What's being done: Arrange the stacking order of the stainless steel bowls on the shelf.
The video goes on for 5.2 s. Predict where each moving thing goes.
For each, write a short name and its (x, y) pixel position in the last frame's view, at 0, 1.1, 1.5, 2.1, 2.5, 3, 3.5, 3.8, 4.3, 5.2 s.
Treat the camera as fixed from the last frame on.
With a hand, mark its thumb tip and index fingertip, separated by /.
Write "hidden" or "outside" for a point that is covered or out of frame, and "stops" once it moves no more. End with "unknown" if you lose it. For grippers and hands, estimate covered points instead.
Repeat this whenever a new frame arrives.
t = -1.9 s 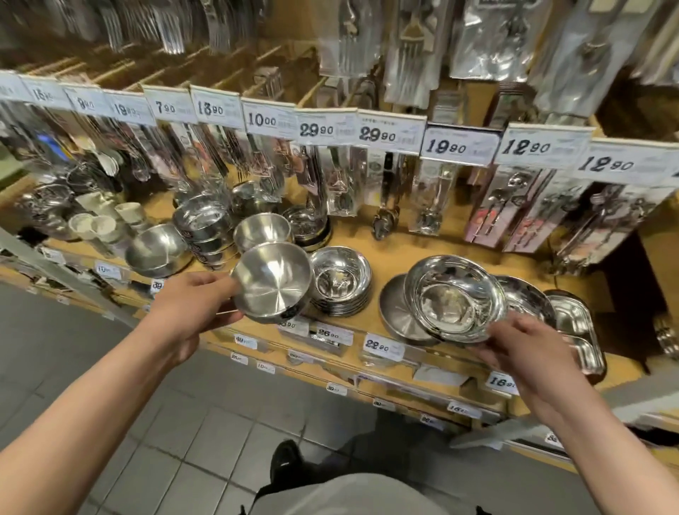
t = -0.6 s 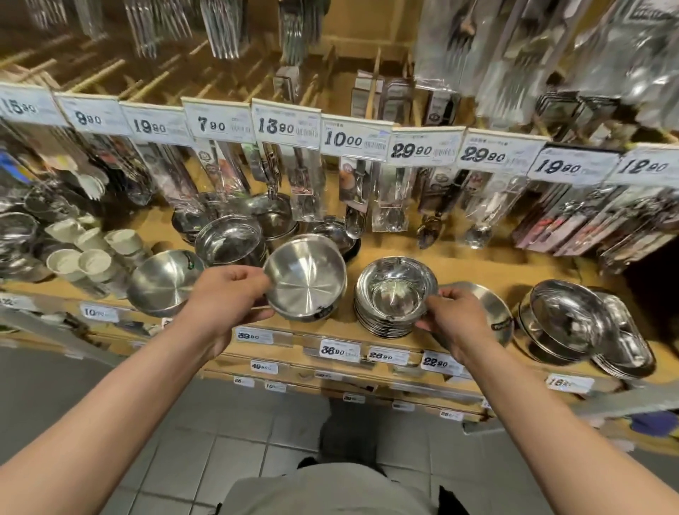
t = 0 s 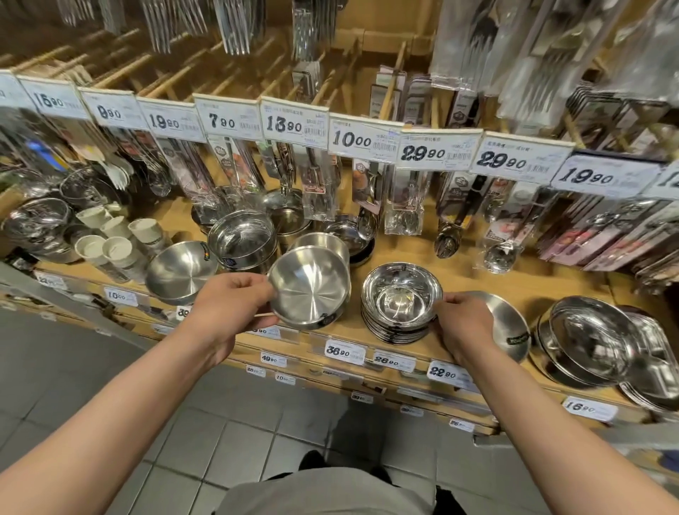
deep brushed steel bowl: (309, 287) (319, 241) (316, 245) stops
shallow brushed steel bowl: (501, 324) (501, 324) (501, 324) (501, 324) (501, 324) (501, 324) (501, 324) (485, 326) stops
left hand: (275, 296)/(283, 294) (286, 239)/(292, 241) (287, 233)/(290, 236) (290, 236)/(303, 230) (289, 237)/(295, 234) (334, 254)/(338, 251) (407, 326)/(409, 333) (391, 338)/(397, 335) (467, 359)/(453, 354) (458, 339)/(449, 318)
right hand: (437, 308)/(429, 314) (343, 244)/(350, 228) (333, 262)/(345, 249) (335, 264)/(340, 258) (339, 262)/(347, 255) (460, 320)/(454, 319) (513, 360)/(512, 360) (495, 355)/(497, 354) (490, 364)/(486, 363) (501, 357)/(501, 354)

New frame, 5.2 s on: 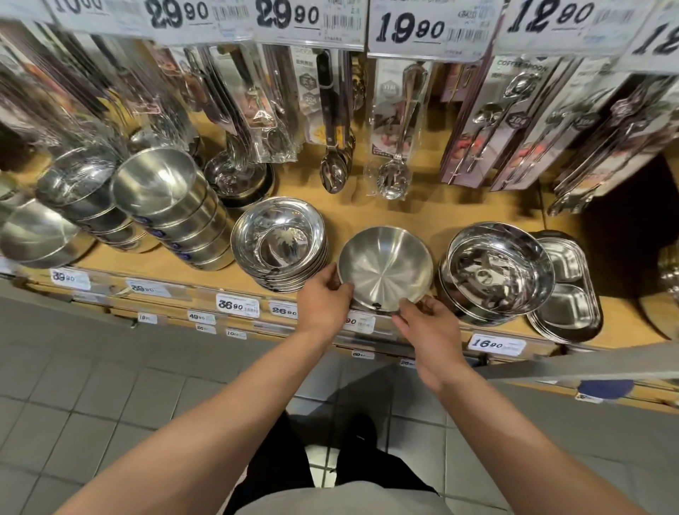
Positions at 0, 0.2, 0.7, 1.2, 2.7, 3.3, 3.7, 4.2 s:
shallow brushed steel bowl: (45, 234) (45, 234) (45, 234) (45, 234) (22, 245) outside (136, 408) (254, 341)
left hand: (351, 281)/(346, 259) (340, 298)/(339, 296) (319, 305)/(320, 304) (151, 313)/(154, 310) (9, 270)/(23, 265) outside (74, 414)/(93, 405) (202, 332)/(218, 328)
right hand: (401, 297)/(402, 295) (414, 303)/(417, 303) (505, 341)/(502, 340) (326, 308)/(324, 301) (67, 277)/(65, 275) outside (191, 432)/(194, 415) (298, 384)/(302, 380)

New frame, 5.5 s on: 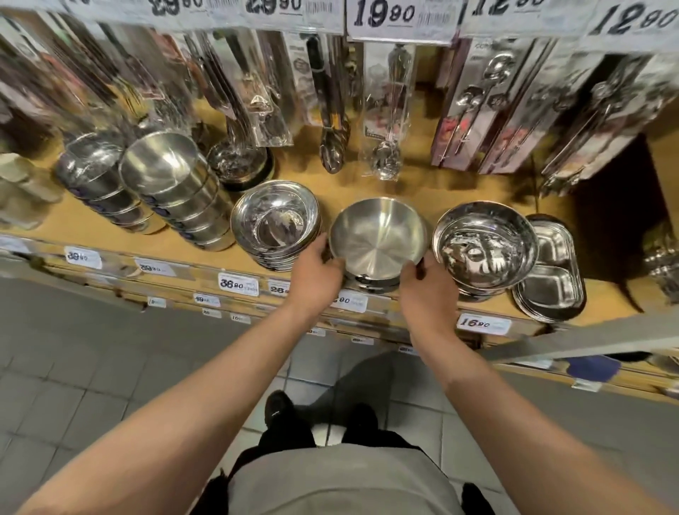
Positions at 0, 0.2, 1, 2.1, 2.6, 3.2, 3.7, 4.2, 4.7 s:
left hand: (341, 259)/(344, 232) (343, 260)/(339, 233) (348, 268)/(340, 244) (443, 259)/(449, 256) (448, 253)/(449, 244) (441, 257)/(448, 249) (420, 265)/(421, 246) (170, 280)/(176, 269) outside
right hand: (411, 259)/(409, 254) (411, 265)/(405, 263) (413, 267)/(409, 254) (516, 268)/(529, 257) (508, 277)/(504, 287) (512, 279)/(506, 289) (526, 284)/(519, 303) (432, 305)/(426, 287) (150, 303)/(146, 300)

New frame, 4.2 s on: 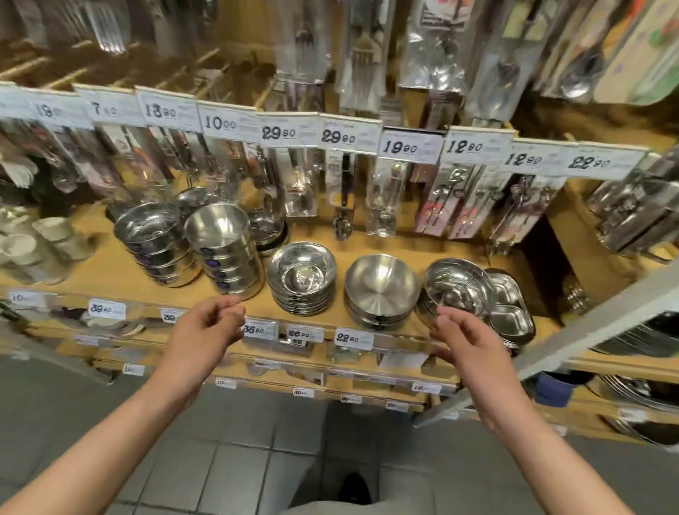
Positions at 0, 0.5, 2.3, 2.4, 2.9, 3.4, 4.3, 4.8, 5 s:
polished steel bowl with 316L sticker: hidden (16, 217) (135, 210) (129, 213) (107, 247) (85, 252) (39, 226) (30, 211) (40, 220)
left hand: (240, 309)/(245, 301) outside (122, 222)/(122, 228) (118, 223)/(111, 229) (95, 271)/(95, 273) (73, 275)/(70, 272) (5, 232)/(18, 230) outside/(4, 219) outside/(17, 221)
right hand: (440, 316)/(433, 305) (239, 321)/(231, 320) (107, 326)/(102, 315) (109, 316)/(105, 307) (112, 287)/(113, 281) (100, 264)/(109, 266) (51, 247)/(60, 243) (13, 221)/(34, 217) (23, 233)/(34, 226)

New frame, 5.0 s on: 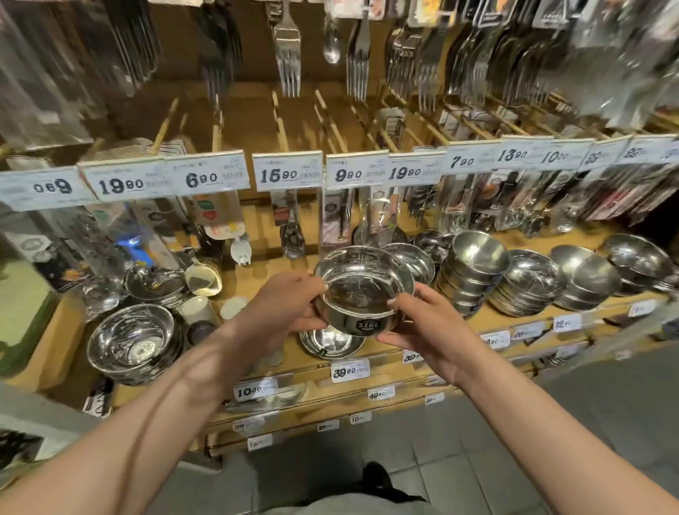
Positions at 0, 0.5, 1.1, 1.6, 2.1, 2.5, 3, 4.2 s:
polished steel bowl with 316L sticker: (363, 290) (465, 316) outside outside outside outside (650, 245) (649, 246)
left hand: (325, 291)/(324, 299) (424, 316)/(423, 318) (654, 340)/(634, 346) (665, 298)/(654, 304) outside/(675, 264) (660, 236)/(665, 243) (628, 240)/(628, 242) (629, 247)/(610, 244)
right hand: (385, 306)/(382, 297) (499, 325)/(495, 319) outside outside outside outside (671, 248)/(653, 243) outside/(674, 239)

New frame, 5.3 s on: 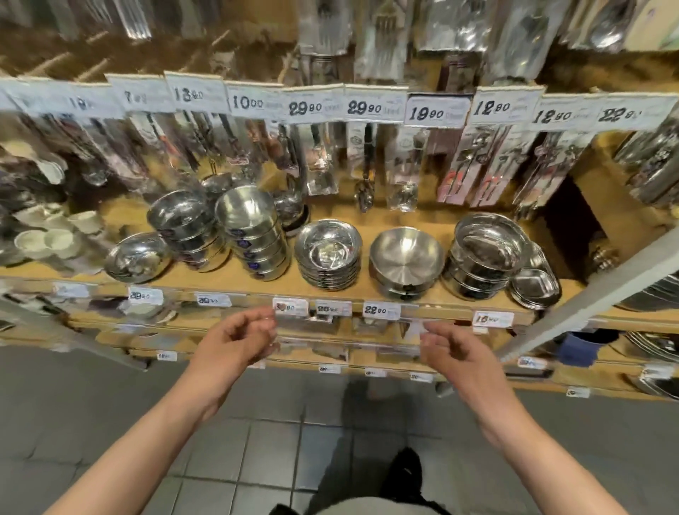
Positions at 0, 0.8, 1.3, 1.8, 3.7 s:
shiny wide-rimmed steel bowl: (139, 257) (139, 257) (139, 257) (138, 255) (162, 267)
left hand: (270, 333)/(276, 314) (66, 305)/(67, 297) (79, 271)/(87, 267) (119, 266)/(120, 265) (121, 231)/(128, 233)
right hand: (423, 351)/(420, 328) (215, 293)/(208, 286) (157, 254)/(155, 252) (146, 272)/(140, 262) (163, 285)/(162, 268)

